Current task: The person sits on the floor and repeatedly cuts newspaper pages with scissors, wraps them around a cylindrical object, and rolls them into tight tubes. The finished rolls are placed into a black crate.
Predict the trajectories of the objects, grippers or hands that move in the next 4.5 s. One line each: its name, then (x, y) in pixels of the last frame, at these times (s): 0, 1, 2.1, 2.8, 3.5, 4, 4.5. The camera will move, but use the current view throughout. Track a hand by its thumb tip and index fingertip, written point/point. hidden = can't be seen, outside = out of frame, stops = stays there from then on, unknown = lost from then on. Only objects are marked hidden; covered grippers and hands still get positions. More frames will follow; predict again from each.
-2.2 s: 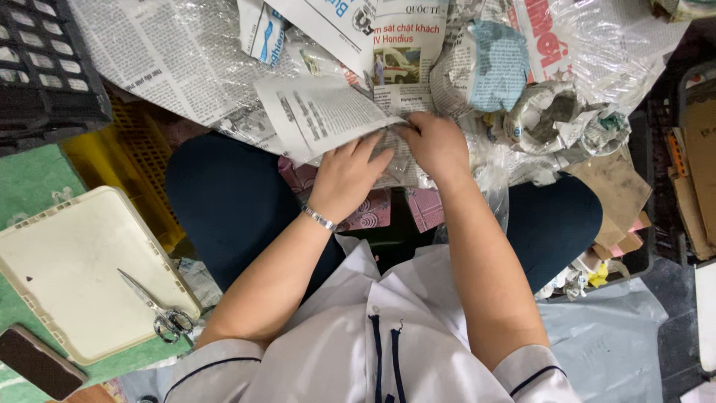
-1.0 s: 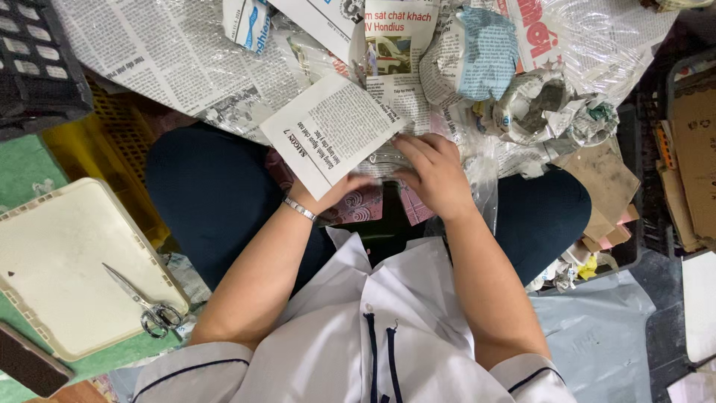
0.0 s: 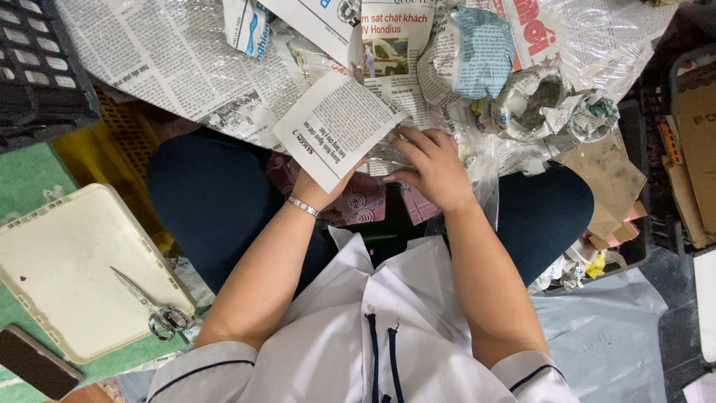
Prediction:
newspaper strip with red SAIGON masthead: (339, 129) (342, 126) (361, 142) (379, 139) (385, 118) (384, 109) (383, 102)
left hand: (362, 161)/(362, 149) (362, 154)/(365, 141) (362, 163)/(365, 147) (371, 166)/(379, 148) (374, 164)/(375, 142) (373, 159)/(378, 137) (364, 153)/(376, 123)
right hand: (395, 177)/(396, 141) (398, 166)/(401, 135) (408, 159)/(413, 137) (406, 165)/(407, 139) (402, 151)/(405, 128) (400, 166)/(402, 135) (403, 159)/(403, 124)

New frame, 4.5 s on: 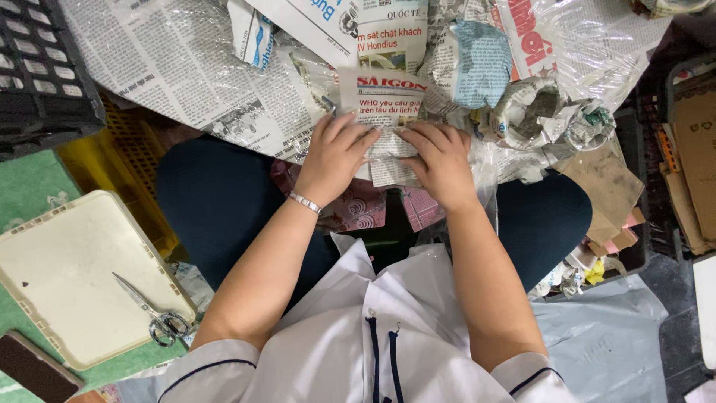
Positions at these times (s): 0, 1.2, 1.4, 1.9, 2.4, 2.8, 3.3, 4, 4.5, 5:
newspaper strip with red SAIGON masthead: (383, 110) (375, 118) (379, 122) (377, 124) (379, 124) (381, 134) (383, 139) (383, 149) (370, 148) (375, 170)
left hand: (364, 159)/(376, 131) (363, 173)/(367, 131) (361, 174)/(366, 144) (367, 160)/(371, 138) (364, 159)/(368, 130) (366, 161)/(375, 132) (365, 161)/(372, 126) (361, 168)/(368, 131) (350, 150)/(354, 128) (382, 208)/(385, 174)
right hand: (403, 166)/(403, 131) (399, 165)/(398, 138) (400, 164)/(398, 138) (399, 164)/(401, 128) (401, 162)/(407, 122) (401, 158)/(405, 123) (400, 158)/(401, 128) (393, 153)/(400, 131) (385, 137)/(394, 133) (398, 204)/(392, 126)

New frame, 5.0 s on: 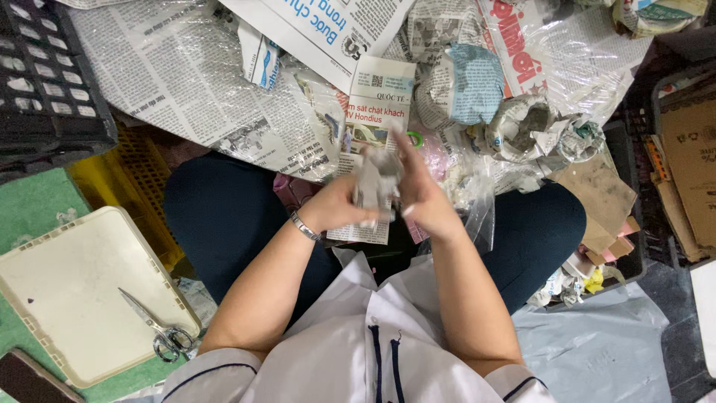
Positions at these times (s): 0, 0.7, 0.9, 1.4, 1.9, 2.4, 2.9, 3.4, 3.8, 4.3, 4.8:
newspaper strip with red SAIGON masthead: (377, 181) (381, 242) (378, 228) (378, 196) (380, 219) (374, 193) (372, 181) (374, 174) (375, 165) (317, 121) (210, 60)
left hand: (384, 218)/(386, 185) (374, 273)/(380, 262) (386, 255)/(382, 237) (379, 202)/(376, 189) (391, 243)/(385, 229) (384, 214)/(384, 186) (382, 196)/(382, 168) (387, 189)/(381, 163) (385, 186)/(367, 142) (333, 133)/(331, 122) (232, 95)/(197, 60)
right hand: (400, 212)/(393, 140) (391, 266)/(386, 241) (382, 234)/(388, 221) (365, 189)/(376, 185) (371, 209)/(382, 204) (370, 173)/(382, 175) (376, 174)/(379, 156) (383, 174)/(379, 150) (379, 153)/(380, 139) (361, 191)/(367, 155) (345, 194)/(341, 165)

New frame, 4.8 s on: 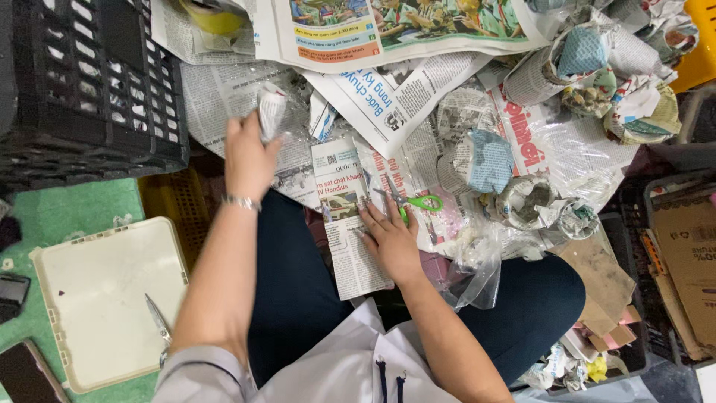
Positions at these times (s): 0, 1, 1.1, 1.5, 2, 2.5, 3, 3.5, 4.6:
newspaper strip with red Hondius headline: (349, 216) (349, 216) (349, 216) (352, 206) (385, 204) (381, 203) stops
green-handled scissors: (409, 203) (409, 203) (409, 203) (409, 203) (409, 203) (409, 203) (409, 203) (409, 203) (423, 219)
small clear glass cylinder: hidden hidden hidden hidden hidden hidden hidden (195, 73) (358, 206)
left hand: (281, 141)/(260, 112) (288, 78)/(269, 47) (284, 74)/(265, 41) (281, 84)/(267, 72) (370, 230)/(360, 187) (307, 150)/(297, 148) (283, 29)/(255, 7) (216, 67)/(190, 55) (378, 233)/(370, 199)
right hand: (362, 236)/(362, 209) (364, 234)/(363, 206) (363, 233)/(362, 206) (359, 237)/(362, 206) (389, 223)/(404, 194) (393, 219)/(423, 200) (390, 220)/(416, 203) (381, 213)/(408, 200) (422, 232)/(434, 215)

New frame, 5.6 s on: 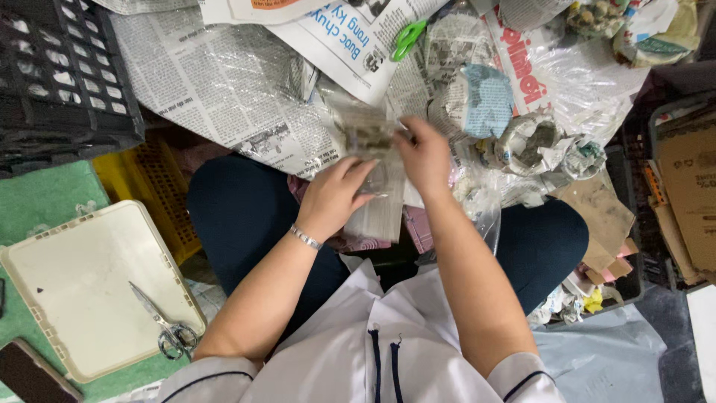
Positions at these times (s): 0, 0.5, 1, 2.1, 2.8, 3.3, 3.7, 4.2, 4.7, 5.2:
newspaper strip with red Hondius headline: (371, 174) (372, 153) (374, 164) (367, 139) (366, 120) (362, 116) (367, 117) stops
left hand: (372, 198)/(373, 162) (381, 178)/(393, 157) (373, 178)/(384, 153) (359, 167)/(365, 149) (358, 183)/(360, 155) (364, 189)/(360, 166) (367, 190)/(364, 157) (366, 172)/(364, 163) (368, 178)/(369, 157) (363, 155)/(356, 157)
right hand: (400, 139)/(400, 124) (407, 131)/(421, 105) (390, 220)/(402, 187) (391, 176)/(393, 161) (381, 187)/(388, 157) (388, 187)/(381, 161) (387, 182)/(384, 158) (383, 189)/(385, 160) (388, 173)/(384, 150) (386, 179)/(384, 149)

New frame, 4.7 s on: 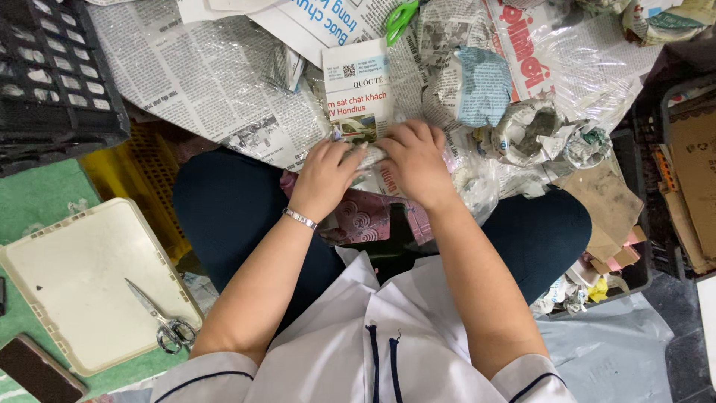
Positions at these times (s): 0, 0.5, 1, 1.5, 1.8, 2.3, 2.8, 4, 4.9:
newspaper strip with red Hondius headline: (359, 103) (362, 108) (361, 102) (349, 113) (355, 112) (367, 135) (375, 154) (365, 139) (370, 169)
left hand: (364, 173)/(363, 150) (357, 149)/(350, 151) (363, 169)/(360, 138) (358, 154)/(357, 138) (364, 172)/(360, 136) (359, 170)/(360, 141) (364, 171)/(368, 148) (358, 168)/(356, 127) (353, 165)/(355, 161)
right hand: (384, 167)/(378, 143) (382, 173)/(379, 141) (386, 149)/(378, 134) (382, 173)/(378, 141) (385, 149)/(374, 124) (392, 172)/(392, 134) (388, 165)/(386, 137) (384, 156)/(374, 128) (383, 155)/(390, 158)

